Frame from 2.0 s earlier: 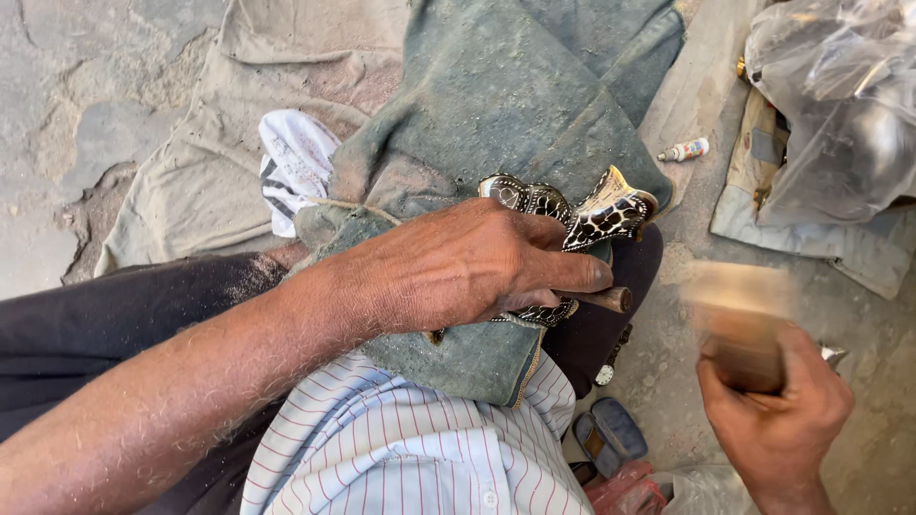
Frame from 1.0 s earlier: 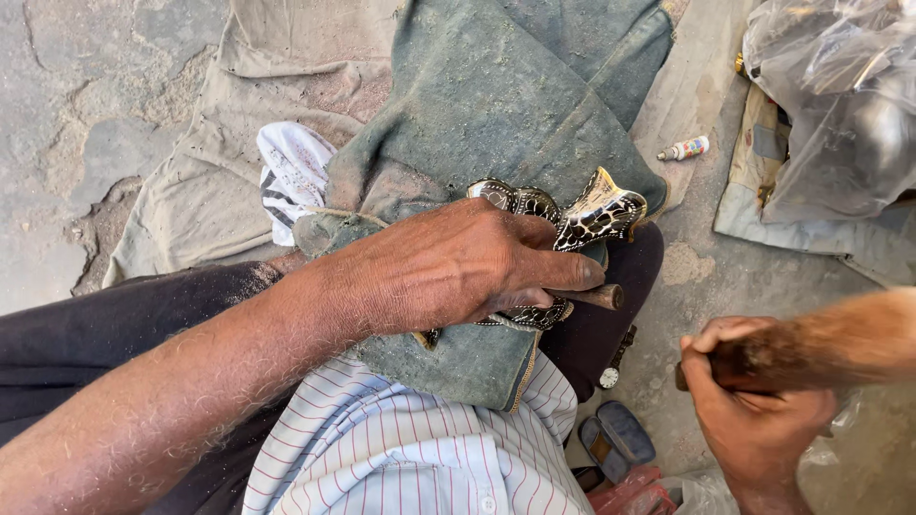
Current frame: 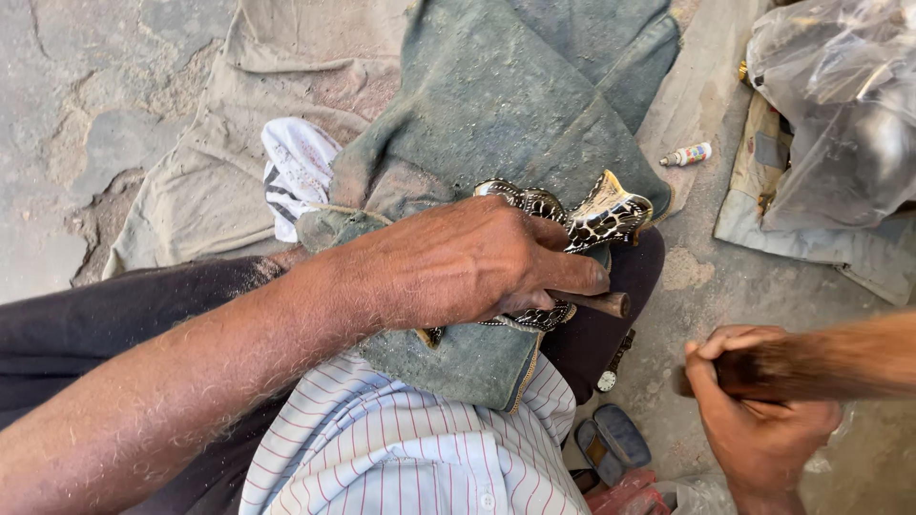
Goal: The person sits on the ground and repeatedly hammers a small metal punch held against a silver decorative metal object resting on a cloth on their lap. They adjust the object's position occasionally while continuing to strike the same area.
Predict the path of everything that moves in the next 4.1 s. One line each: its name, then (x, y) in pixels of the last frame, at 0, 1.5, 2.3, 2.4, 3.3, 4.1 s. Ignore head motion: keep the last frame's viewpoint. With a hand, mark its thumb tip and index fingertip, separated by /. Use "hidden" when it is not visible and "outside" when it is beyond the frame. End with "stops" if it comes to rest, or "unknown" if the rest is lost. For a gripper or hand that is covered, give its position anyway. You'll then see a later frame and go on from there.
wooden mallet stick: (816, 362) (750, 300) (743, 249) (697, 260) (683, 258) (747, 222)
small metal punch: (597, 302) (609, 237) (656, 218) (655, 217) (646, 212) (646, 212)
patterned silver metal ornament: (567, 240) (554, 259) (565, 231) stops
left hand: (557, 315)/(609, 280) (583, 277)/(610, 222) (630, 245)/(654, 204) (620, 248)/(650, 203) (609, 244)/(641, 199) (613, 247)/(640, 202)
right hand: (691, 342)/(719, 337) (686, 355)/(717, 294) (719, 330)/(734, 295) (719, 334)/(737, 278) (699, 330)/(709, 295) (711, 302)/(729, 262)

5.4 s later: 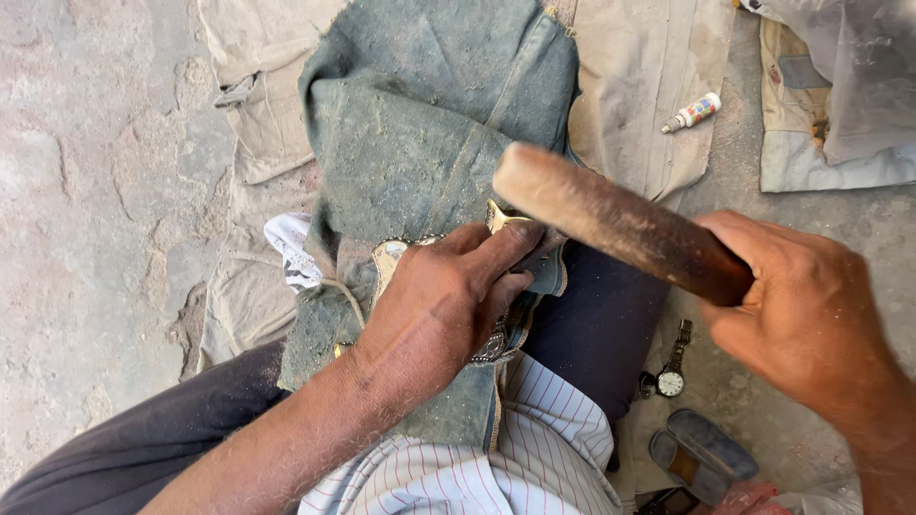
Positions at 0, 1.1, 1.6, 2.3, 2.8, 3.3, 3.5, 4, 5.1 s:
wooden mallet stick: (624, 225) (642, 230) (692, 230) (735, 214) (682, 234) (669, 246) (656, 260) (739, 191) (645, 232)
right hand: (715, 300)/(692, 252) (708, 318)/(694, 266) (735, 314)/(743, 262) (731, 312)/(743, 285) (709, 315)/(721, 277) (709, 319)/(725, 284) (709, 323)/(715, 281) (706, 291)/(724, 255) (699, 305)/(707, 253)

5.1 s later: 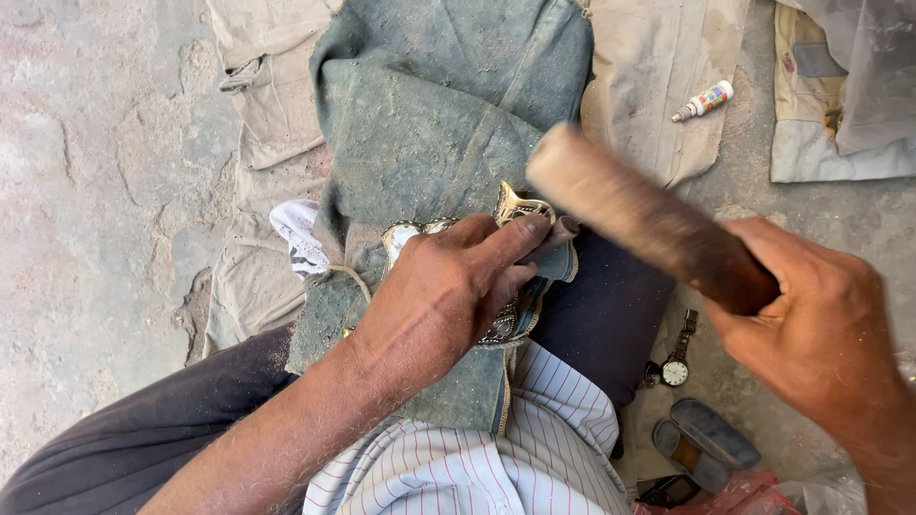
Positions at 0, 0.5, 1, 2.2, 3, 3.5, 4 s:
wooden mallet stick: (653, 220) (706, 166) (775, 137) (653, 229) (667, 212) (625, 249) (726, 174)
small metal punch: (557, 235) (550, 236) (547, 241) (548, 237) (550, 243) (551, 249) (551, 254)
left hand: (528, 279)/(546, 228) (521, 280)/(542, 228) (516, 282)/(531, 234) (518, 282)/(535, 231) (526, 283)/(544, 231) (522, 290)/(539, 240) (520, 293)/(534, 248)
right hand: (705, 295)/(715, 242) (697, 261)/(711, 221) (701, 251)/(717, 212) (704, 305)/(715, 257) (688, 293)/(711, 243) (696, 303)/(691, 247) (679, 284)/(699, 249)

